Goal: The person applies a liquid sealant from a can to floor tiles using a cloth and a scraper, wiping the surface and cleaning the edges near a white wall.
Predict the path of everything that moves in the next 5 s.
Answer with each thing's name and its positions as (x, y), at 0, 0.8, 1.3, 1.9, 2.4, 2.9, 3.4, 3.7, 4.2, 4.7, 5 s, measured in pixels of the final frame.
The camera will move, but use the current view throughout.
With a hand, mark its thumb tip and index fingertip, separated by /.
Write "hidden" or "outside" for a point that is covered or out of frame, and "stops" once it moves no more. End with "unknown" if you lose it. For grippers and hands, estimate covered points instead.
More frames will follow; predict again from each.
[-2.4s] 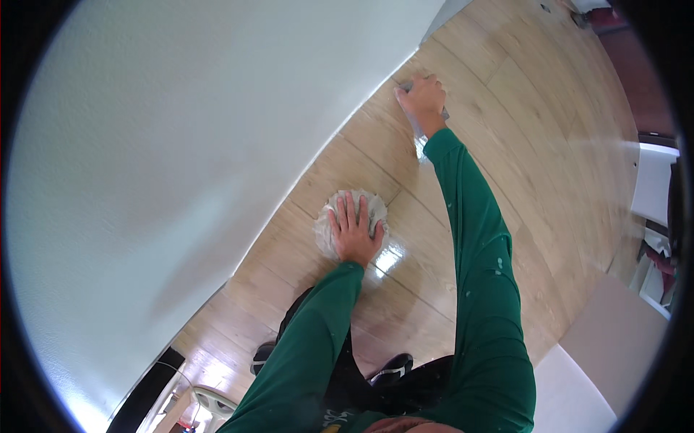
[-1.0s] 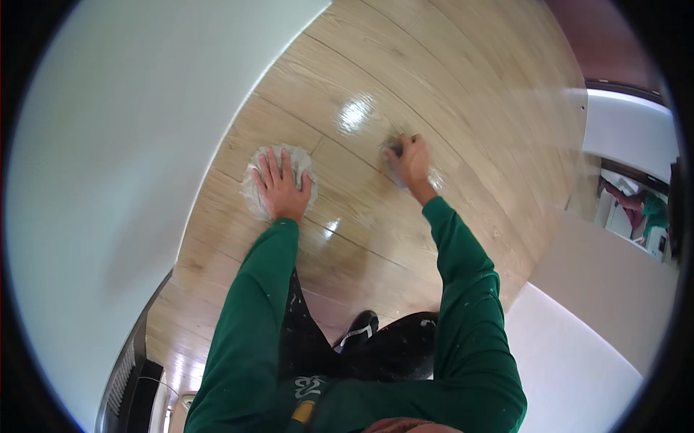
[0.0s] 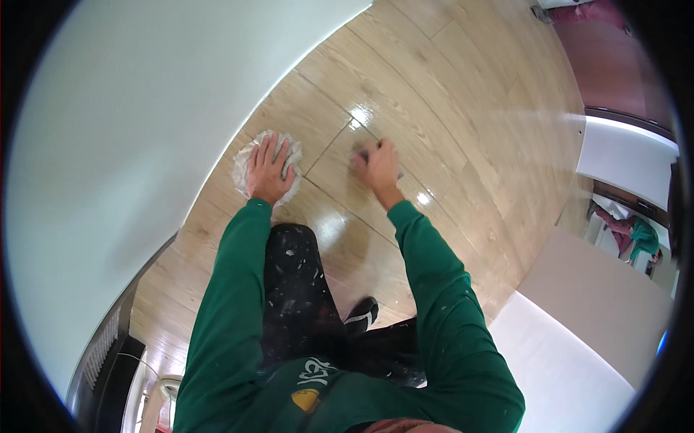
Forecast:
white crumpled cloth: (267, 168) (270, 165) (270, 164) (266, 165) (266, 166) (265, 166) (265, 166) (265, 166) (267, 166) (275, 159) (343, 92)
metal scraper with black grip: (369, 161) (391, 185) (405, 194) (388, 216) (427, 193) (413, 212) (405, 233) (385, 226) (382, 207) (429, 236) (420, 230)
left hand: (289, 165)/(288, 139) (290, 165)/(287, 139) (289, 164)/(287, 139) (285, 164)/(283, 138) (283, 163)/(283, 139) (283, 161)/(283, 138) (283, 164)/(282, 139) (284, 163)/(283, 139) (286, 162)/(286, 138) (295, 154)/(293, 127) (359, 94)/(359, 69)
right hand: (363, 153)/(374, 145) (381, 187)/(388, 177) (385, 198)/(396, 192) (379, 217)/(388, 210) (415, 192)/(426, 188) (409, 206)/(418, 202) (402, 229)/(410, 225) (382, 222)/(391, 216) (373, 207)/(383, 198) (426, 224)/(436, 224) (415, 221)/(425, 223)

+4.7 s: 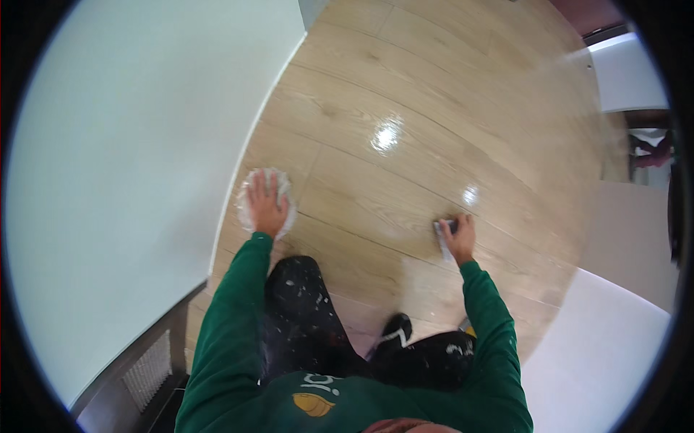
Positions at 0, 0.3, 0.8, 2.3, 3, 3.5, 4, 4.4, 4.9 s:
white crumpled cloth: (267, 202) (306, 122) (286, 100) (265, 137) (280, 116) (282, 102) (257, 185) (260, 149) (258, 142)
left hand: (285, 193)/(274, 170) (322, 118)/(312, 95) (303, 92)/(291, 72) (280, 129)/(263, 109) (296, 107)/(278, 87) (292, 95)/(278, 78) (260, 165)/(252, 152) (261, 127)/(259, 114) (260, 125)/(257, 112)
right hand: (440, 223)/(453, 220) (429, 223)/(441, 222) (427, 231)/(440, 227) stops

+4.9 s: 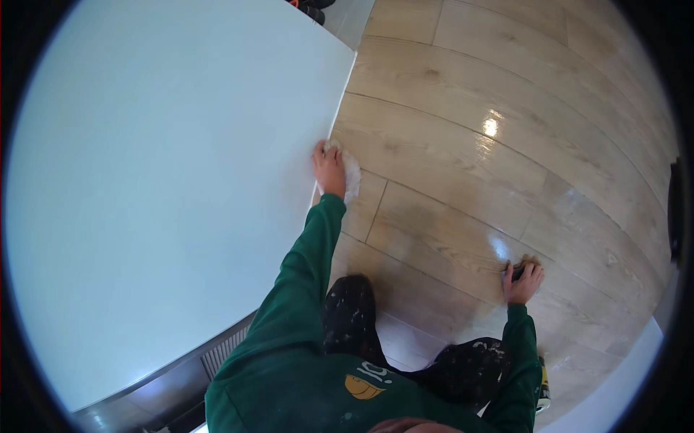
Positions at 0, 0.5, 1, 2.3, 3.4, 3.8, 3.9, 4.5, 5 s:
white crumpled cloth: (338, 173) (341, 168) (346, 165) (344, 224) (351, 232) stops
metal scraper with black grip: (516, 275) (519, 277) (518, 278) (520, 272) (376, 105) (376, 106) (377, 103) (373, 115) (372, 113)
left hand: (339, 157)/(334, 145) (345, 147)/(340, 132) (349, 145)/(346, 128) (348, 207)/(345, 189) (362, 216)/(353, 199) stops
right hand: (510, 264)/(526, 263) (513, 268)/(529, 267) (512, 268)/(528, 266) (513, 263)/(529, 262) (355, 112)/(360, 97) (357, 112)/(361, 96) (356, 111)/(361, 95) (352, 119)/(356, 102) (352, 123)/(356, 105)

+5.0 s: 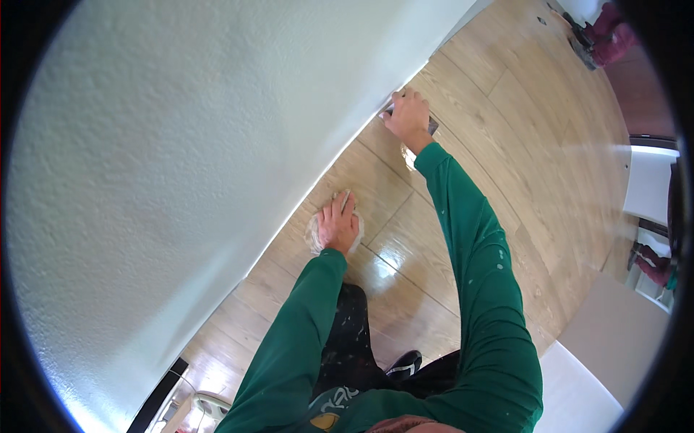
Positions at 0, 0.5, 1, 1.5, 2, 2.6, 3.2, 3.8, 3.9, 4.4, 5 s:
white crumpled cloth: (334, 229) (334, 230) (334, 228) (334, 230) (369, 141) (359, 154) (388, 136) (411, 159) (455, 188) (441, 189) (421, 199)
metal scraper with black grip: (409, 118) (398, 127) (388, 137) (416, 183) (448, 267) (444, 270) (443, 270) (458, 267) (473, 280) (469, 329) (469, 329)
left hand: (351, 214)/(351, 194) (349, 214)/(349, 194) (349, 214)/(349, 193) (352, 212)/(351, 193) (381, 127)/(383, 109) (366, 131)/(370, 115) (412, 126)/(415, 111) (436, 155)/(437, 136) (475, 191)/(479, 176) (461, 190)/(464, 174) (441, 197)/(450, 181)
right hand: (383, 116)/(395, 101) (375, 123)/(387, 108) (365, 131)/(378, 116) (409, 169)/(425, 160) (437, 266)/(451, 257) (434, 270)/(447, 259) (434, 270)/(447, 258) (452, 268)/(465, 261) (469, 277)/(480, 277) (477, 318)/(481, 326) (475, 319)/(479, 325)

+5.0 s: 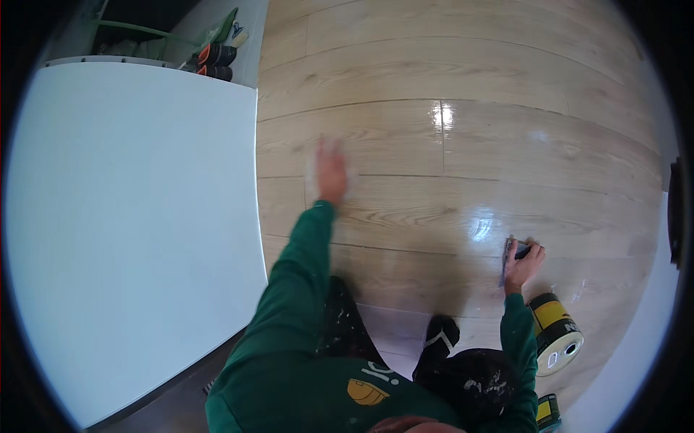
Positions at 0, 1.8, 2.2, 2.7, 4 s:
white crumpled cloth: (329, 175) (314, 212) stops
metal scraper with black grip: (516, 257) (475, 144) (435, 141) (444, 144) (454, 161)
left hand: (348, 158)/(344, 141) (321, 195)/(310, 180) (325, 196)/(312, 181) stops
right hand: (516, 241)/(530, 245) (465, 137)/(476, 121) (434, 136)/(436, 119) (436, 149)/(437, 133) (436, 148)/(449, 134)

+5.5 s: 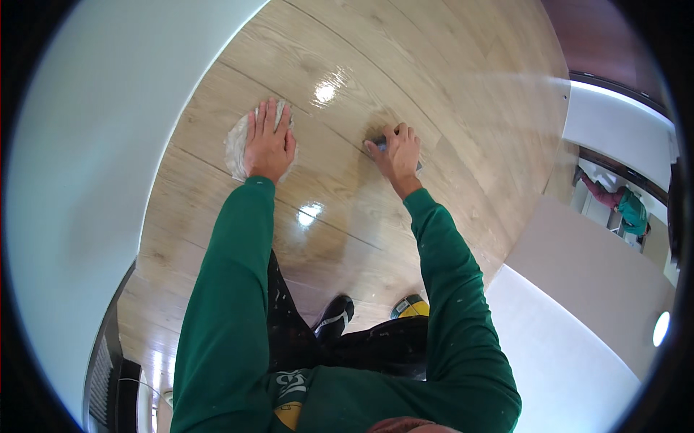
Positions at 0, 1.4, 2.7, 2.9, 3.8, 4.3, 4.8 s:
white crumpled cloth: (260, 143) (341, 97) (357, 171) (359, 147) (212, 164) (375, 211) (232, 165)
metal scraper with black grip: (386, 147) (382, 222) (396, 232) (396, 233) (398, 233) (430, 245) (403, 295)
left hand: (289, 131)/(286, 106) (372, 97)/(366, 94) (379, 166)/(380, 161) (378, 140)/(376, 137) (225, 131)/(218, 123) (394, 213)/(395, 208) (250, 133)/(245, 130)
right hand: (368, 145)/(383, 136) (376, 212)/(391, 209) (396, 220)/(408, 223) (394, 220)/(406, 221) (396, 221)/(410, 220) (444, 231)/(444, 237) (420, 279)/(419, 283)

